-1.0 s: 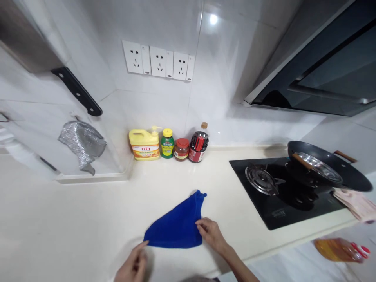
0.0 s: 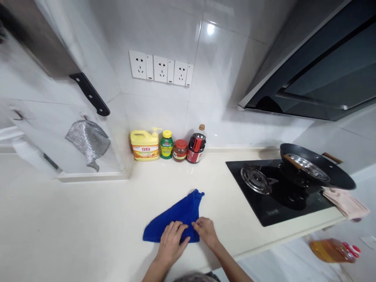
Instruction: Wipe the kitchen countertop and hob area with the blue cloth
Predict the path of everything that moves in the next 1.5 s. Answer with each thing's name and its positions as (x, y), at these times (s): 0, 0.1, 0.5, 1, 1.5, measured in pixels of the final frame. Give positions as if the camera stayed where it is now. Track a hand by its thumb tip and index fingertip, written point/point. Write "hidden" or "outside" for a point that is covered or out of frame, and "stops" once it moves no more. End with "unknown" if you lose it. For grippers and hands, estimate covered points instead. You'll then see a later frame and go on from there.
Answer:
left hand: (185, 235)/(187, 227) (186, 235)/(188, 225) (179, 217)/(183, 212) (166, 194)/(169, 191) (172, 217)/(174, 206)
right hand: (192, 222)/(196, 227) (191, 219)/(196, 225) (189, 208)/(190, 213) (179, 201)/(176, 183) (186, 201)/(175, 201)

